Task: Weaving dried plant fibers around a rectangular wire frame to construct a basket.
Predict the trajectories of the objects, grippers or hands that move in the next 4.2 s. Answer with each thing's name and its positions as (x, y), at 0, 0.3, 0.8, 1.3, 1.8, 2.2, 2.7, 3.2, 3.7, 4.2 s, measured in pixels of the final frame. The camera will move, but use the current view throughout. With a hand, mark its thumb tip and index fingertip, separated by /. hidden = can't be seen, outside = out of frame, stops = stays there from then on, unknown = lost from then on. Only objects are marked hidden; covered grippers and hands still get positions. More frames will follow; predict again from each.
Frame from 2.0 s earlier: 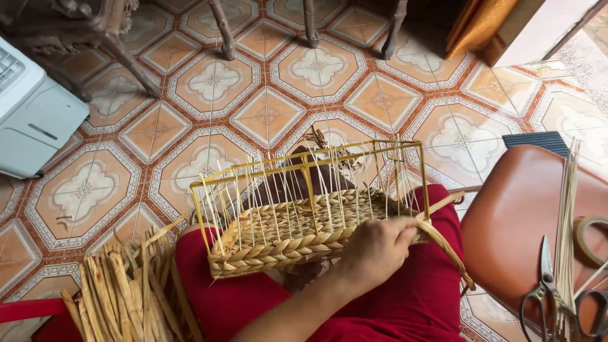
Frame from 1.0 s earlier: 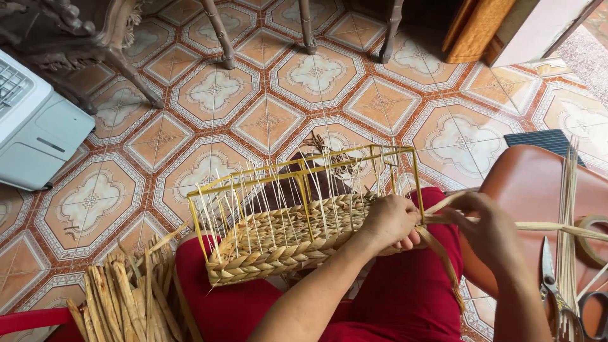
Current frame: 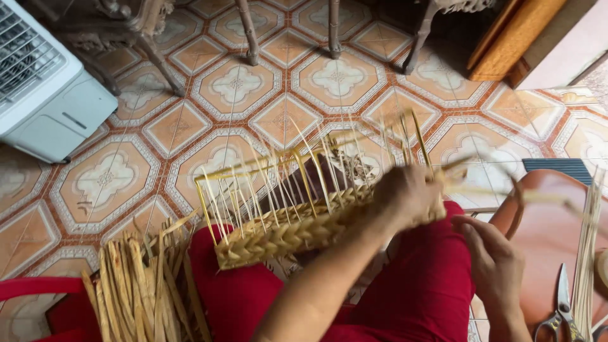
woven basket with yellow wire frame: (318, 198) (375, 142) (358, 223) (327, 258) (336, 263) (337, 260) (331, 259) (334, 255) (337, 249) (341, 255)
left hand: (441, 182)/(432, 194) (357, 132)/(345, 155) (258, 288)/(252, 294) (264, 300)/(254, 275) (264, 297)/(264, 288) (263, 289)/(267, 286) (270, 298)/(276, 290) (267, 284)/(269, 283) (295, 304)/(289, 294) (284, 294)/(279, 283)
right hand: (467, 222)/(465, 213) (496, 191)/(480, 165) (495, 193)/(500, 180) (477, 280)/(468, 266) (310, 303)/(298, 270) (298, 315)/(291, 300) (433, 278)/(410, 278) outside/(331, 315) (374, 284)/(346, 290) (324, 308)/(315, 306)

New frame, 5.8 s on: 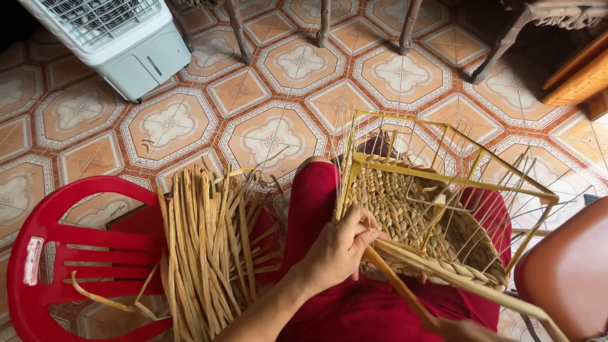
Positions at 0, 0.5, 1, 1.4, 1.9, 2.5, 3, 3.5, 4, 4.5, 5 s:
left hand: (373, 230)/(365, 223) (379, 246)/(375, 228) (383, 247)/(381, 245) (379, 246)/(379, 244) (396, 255)/(402, 247) (379, 248)/(372, 241) (405, 285)/(409, 271) (393, 268)/(390, 256) (400, 278)/(389, 283) (405, 256)/(399, 252) (407, 250)/(400, 256)

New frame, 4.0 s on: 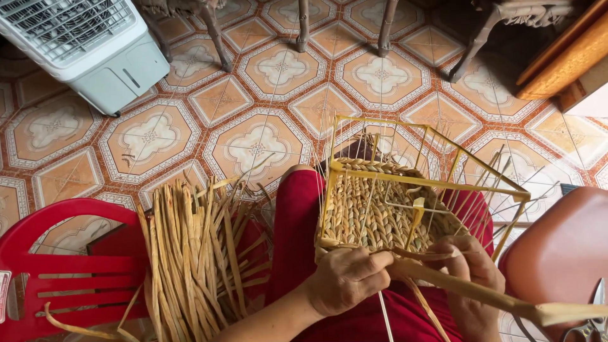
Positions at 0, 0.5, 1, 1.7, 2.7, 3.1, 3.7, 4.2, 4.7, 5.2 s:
left hand: (387, 273)/(376, 279) (393, 250)/(386, 246) (394, 244)/(387, 250) (400, 254)/(395, 240) (394, 249)/(395, 254) (398, 255)/(398, 246) (374, 292)/(378, 252) (362, 274)/(375, 241) (352, 271)/(348, 231) (393, 273)/(423, 247)
right hand: (453, 250)/(439, 249) (458, 280)/(436, 273) (426, 278)/(441, 270) (442, 297)/(438, 280) (425, 246)/(420, 235) (417, 262)/(414, 245) (445, 276)/(437, 274) (531, 281)/(509, 277) (536, 275)/(512, 271) (512, 313)/(512, 293)

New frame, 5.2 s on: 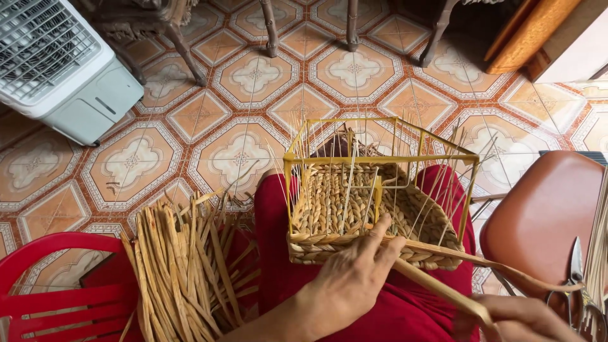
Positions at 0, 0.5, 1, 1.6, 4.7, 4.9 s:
long dried fiber strand: hidden hidden hidden hidden (246, 228) (342, 244)
left hand: (373, 263)/(398, 234) (388, 244)/(385, 243) (398, 243)/(403, 237) (403, 235)/(403, 229) (248, 249)/(247, 244) (312, 290)/(323, 282)
right hand: (498, 288)/(498, 268) (412, 251)/(407, 244) (437, 263)/(443, 228) (409, 289)/(420, 273) unknown

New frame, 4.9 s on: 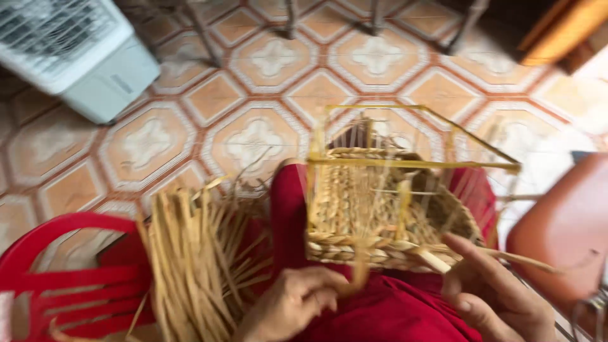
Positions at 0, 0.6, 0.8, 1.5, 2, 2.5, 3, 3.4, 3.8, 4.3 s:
long dried fiber strand: (361, 242) outside outside (601, 341) (568, 318) (565, 339) (570, 255) (570, 266) (533, 255) (512, 295)
left hand: (329, 287)/(340, 281) (437, 292)/(439, 271) (434, 266)/(435, 243) (434, 279)/(432, 276) (435, 246)/(431, 240) (440, 254)/(442, 252) (437, 243)/(432, 238) (434, 248)/(440, 244) (445, 251)/(443, 252) (464, 250)/(462, 256)
right hand: (465, 304)/(461, 250) (559, 317)/(548, 278) (525, 305)/(523, 275) (450, 275)/(444, 244) (465, 303)/(476, 284) (466, 259)/(472, 257) (523, 272)/(526, 263) (491, 250)/(484, 243) (511, 272)/(510, 241) (515, 292)/(520, 284)

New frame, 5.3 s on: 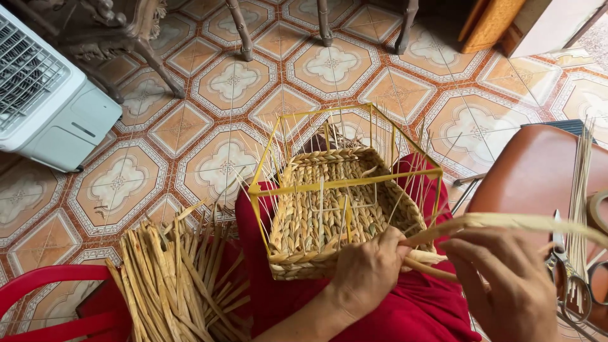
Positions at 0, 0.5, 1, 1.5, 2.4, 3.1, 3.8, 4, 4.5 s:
long dried fiber strand: (503, 221) (504, 211) (454, 249) (485, 251) (496, 275) (452, 278) (469, 296) (466, 288) (531, 247)
left hand: (410, 248)/(398, 245) (398, 238)/(396, 236) (415, 234)/(414, 233) (417, 237)/(405, 219) (422, 243)/(410, 240) (420, 220)/(415, 224) (448, 248)/(440, 222) (439, 233)/(431, 223) (427, 228)/(426, 230)
right hand: (443, 254)/(442, 238) (464, 231)/(452, 232) (458, 251)/(460, 241) (428, 297)/(434, 274) (419, 216)/(426, 208) (450, 215)/(443, 193) (500, 258)/(480, 252) (449, 260)/(446, 237) (435, 223)/(435, 216)

